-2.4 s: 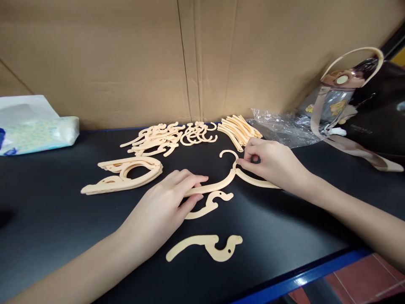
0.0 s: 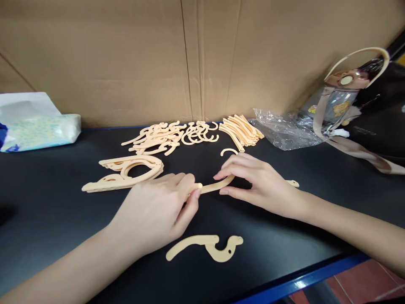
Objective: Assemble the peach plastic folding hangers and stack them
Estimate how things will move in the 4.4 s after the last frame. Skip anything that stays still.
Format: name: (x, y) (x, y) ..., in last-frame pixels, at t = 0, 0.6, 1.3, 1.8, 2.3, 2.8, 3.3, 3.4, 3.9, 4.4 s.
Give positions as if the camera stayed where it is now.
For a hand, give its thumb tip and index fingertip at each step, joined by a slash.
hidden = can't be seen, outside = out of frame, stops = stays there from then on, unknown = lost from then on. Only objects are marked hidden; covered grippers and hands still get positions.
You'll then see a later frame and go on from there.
peach folding hanger body: (232, 176) (235, 176) (238, 176) (238, 176) (238, 178) (237, 177) (237, 177) (235, 178) (225, 178) (200, 203)
peach notched hanger end piece: (196, 187) (189, 185) (185, 188) (186, 192) (184, 199) (192, 198) (204, 182) (203, 184) hidden hidden
left hand: (196, 189)/(185, 206) (184, 189)/(175, 207) (208, 191)/(174, 202) (208, 192)/(176, 208) (206, 196)/(175, 211) (193, 200)/(200, 205) (206, 195)/(214, 184) (214, 209)/(215, 181) (183, 192)/(214, 175) (198, 186)/(201, 175)
right hand: (220, 191)/(214, 182) (223, 187)/(221, 188) (220, 190)/(224, 188) (219, 191)/(223, 189) (221, 193)/(222, 191) (226, 195)/(229, 189) (225, 199)/(215, 171) (225, 202)/(213, 170) (225, 189)/(220, 166) (229, 211)/(200, 211)

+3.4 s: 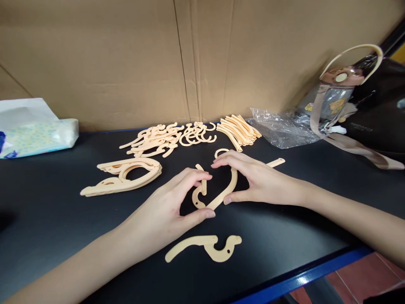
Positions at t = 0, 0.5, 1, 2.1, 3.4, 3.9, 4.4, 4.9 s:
peach folding hanger body: (233, 178) (223, 179) (198, 204) (193, 199) (186, 191) (178, 187) stops
peach notched hanger end piece: (201, 185) hidden hidden hidden hidden (192, 173) (194, 175) (197, 179)
peach notched hanger end piece: (206, 245) (206, 245) (206, 245) (243, 198) (236, 195) (227, 195) (230, 198) (228, 206)
left hand: (212, 210)/(212, 182) (181, 194)/(212, 176) (196, 187)/(199, 176) (211, 206)/(210, 193) (208, 202)/(209, 202) (207, 200)/(212, 185) (210, 201)/(218, 194) (210, 204)/(218, 205)
right hand: (223, 203)/(210, 171) (223, 189)/(218, 166) (227, 211)/(198, 212) (232, 208)/(231, 194) (236, 199)/(226, 199) (227, 200)/(220, 191) (227, 204)/(220, 200) (226, 214)/(224, 216)

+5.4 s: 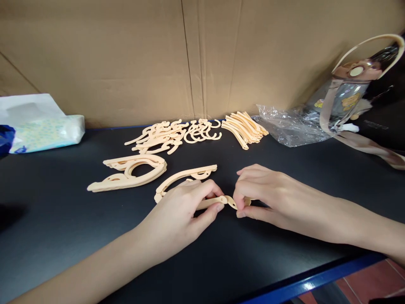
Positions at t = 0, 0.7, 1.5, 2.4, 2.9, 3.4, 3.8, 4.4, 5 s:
peach folding hanger body: (184, 186) (186, 185) (211, 207) (216, 196) (237, 196) (226, 200) (220, 198) (224, 208) (218, 197)
peach notched hanger end piece: (237, 203) (243, 206) (235, 192) (234, 182) hidden hidden hidden hidden hidden
left hand: (219, 203)/(221, 207) (223, 209)/(224, 207) (205, 188)/(212, 169) (195, 187)/(216, 172) (210, 198)/(225, 182) (221, 217)/(224, 178) (220, 219)/(223, 178) (223, 232)/(230, 187) (218, 217)/(221, 178)
right hand: (240, 207)/(243, 214) (246, 205)/(245, 217) (257, 200)/(253, 215) (246, 181)/(230, 178) (246, 175)/(243, 170) (234, 222)/(223, 180) (235, 249)/(228, 214) (230, 240)/(217, 216) (229, 190)/(234, 185)

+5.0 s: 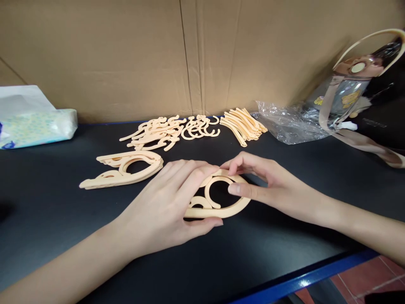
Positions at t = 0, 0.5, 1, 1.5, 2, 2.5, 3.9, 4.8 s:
peach folding hanger body: (215, 194) (141, 135) (126, 158) (129, 166) (127, 171) (126, 170) (129, 166) (123, 169)
left hand: (215, 215)/(218, 175) (145, 148)/(132, 116) (124, 170)/(118, 136) (133, 166)/(121, 147) (137, 185)/(132, 147) (130, 177)/(127, 146) (130, 173)/(129, 135) (155, 125)/(157, 132)
right hand: (226, 188)/(231, 183) (229, 185)/(221, 170) stops

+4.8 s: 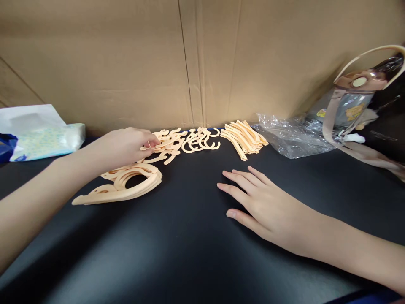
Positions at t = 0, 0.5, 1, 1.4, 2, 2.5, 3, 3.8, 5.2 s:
peach notched hanger end piece: (150, 148) (153, 149) (186, 159) (214, 189) (207, 206) (206, 204) (205, 201) (211, 206) (200, 198)
peach notched hanger end piece: hidden hidden hidden (189, 149) (188, 145) (185, 146) (207, 177) (217, 193) (209, 185)
peach hanger hook: hidden hidden hidden hidden hidden hidden (207, 142) (208, 145) (215, 199)
left hand: (156, 140)/(158, 146) (152, 140)/(146, 150) (177, 159)/(171, 165) (197, 195)/(203, 195) (188, 232)/(205, 218) unknown
right hand: (229, 210)/(218, 187) (231, 211)/(218, 188) (230, 212)/(219, 187) (235, 211)/(232, 198) (194, 141)/(196, 142) (180, 143)/(186, 143) (209, 185)/(217, 185) (210, 148)/(211, 152) (225, 216)/(228, 220)

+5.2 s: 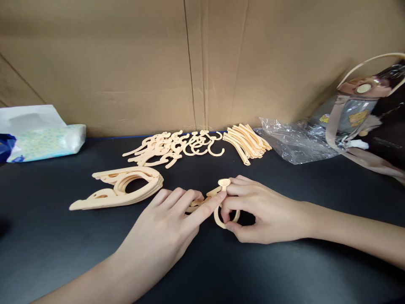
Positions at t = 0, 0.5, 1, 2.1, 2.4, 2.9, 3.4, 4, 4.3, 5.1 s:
peach notched hanger end piece: (204, 205) (207, 203) (208, 203) (208, 204) (208, 204) (221, 224) (222, 224) (222, 224) (222, 223) (219, 228)
peach notched hanger end piece: (215, 193) (214, 190) (215, 189) (215, 190) (214, 190) (223, 207) (224, 207) (224, 208) (224, 208) (221, 212)
peach hanger hook: (221, 208) (218, 213) (217, 212) (218, 214) (218, 214) (228, 246) stops
peach curved hanger arm: hidden hidden hidden (249, 122) (250, 130) (237, 169) (227, 183) stops
peach curved hanger arm: hidden hidden hidden (247, 119) (249, 125) (229, 154) (235, 130) (229, 177) (227, 179) (222, 180)
left hand: (192, 210)/(220, 194) (195, 209)/(216, 198) (193, 210)/(214, 200) (195, 211)/(215, 200) (194, 211)/(215, 200) (209, 238)/(233, 228) (208, 239)/(232, 230) (207, 236)/(232, 229) (208, 233)/(232, 228) (208, 231)/(229, 214)
right hand: (230, 224)/(233, 229) (228, 192)/(227, 199) (247, 126)/(250, 123) (244, 126)/(247, 122) (244, 136)/(253, 137) (229, 165)/(241, 167) (224, 126)/(230, 135) (241, 184)/(234, 176) (239, 188)/(228, 180) (241, 210)/(229, 200)

